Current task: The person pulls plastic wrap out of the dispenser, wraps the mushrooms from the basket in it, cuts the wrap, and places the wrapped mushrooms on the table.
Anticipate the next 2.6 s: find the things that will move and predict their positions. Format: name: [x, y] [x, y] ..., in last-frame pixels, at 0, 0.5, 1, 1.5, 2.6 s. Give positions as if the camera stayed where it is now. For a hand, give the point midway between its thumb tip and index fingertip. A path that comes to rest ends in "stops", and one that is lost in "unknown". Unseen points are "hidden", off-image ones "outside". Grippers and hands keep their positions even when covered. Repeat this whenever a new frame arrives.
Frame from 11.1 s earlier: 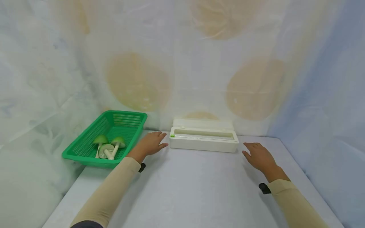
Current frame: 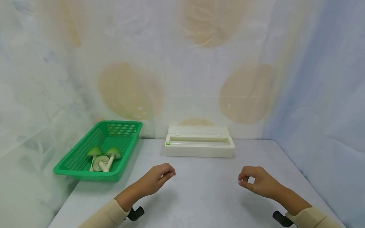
clear plastic wrap sheet: [204, 165] [203, 173] [202, 175] [201, 178] [201, 179]
left hand: [177, 176] [177, 194] [174, 201] [172, 205] [156, 176]
right hand: [243, 184] [240, 199] [238, 202] [237, 206] [239, 163]

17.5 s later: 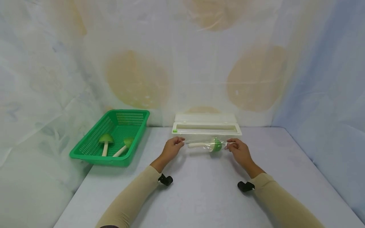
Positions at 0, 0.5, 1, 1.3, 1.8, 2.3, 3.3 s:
clear plastic wrap sheet: [206, 144] [203, 143] [202, 143] [202, 143] [203, 143] [204, 141] [204, 128]
green-capped mushroom with white stem: [207, 145] [207, 144] [206, 143] [206, 144] [206, 145] [206, 142] [206, 125]
left hand: [186, 144] [187, 142] [187, 143] [189, 144] [196, 151] [194, 145] [193, 122]
right hand: [230, 144] [224, 140] [219, 143] [218, 144] [217, 145] [218, 142] [222, 124]

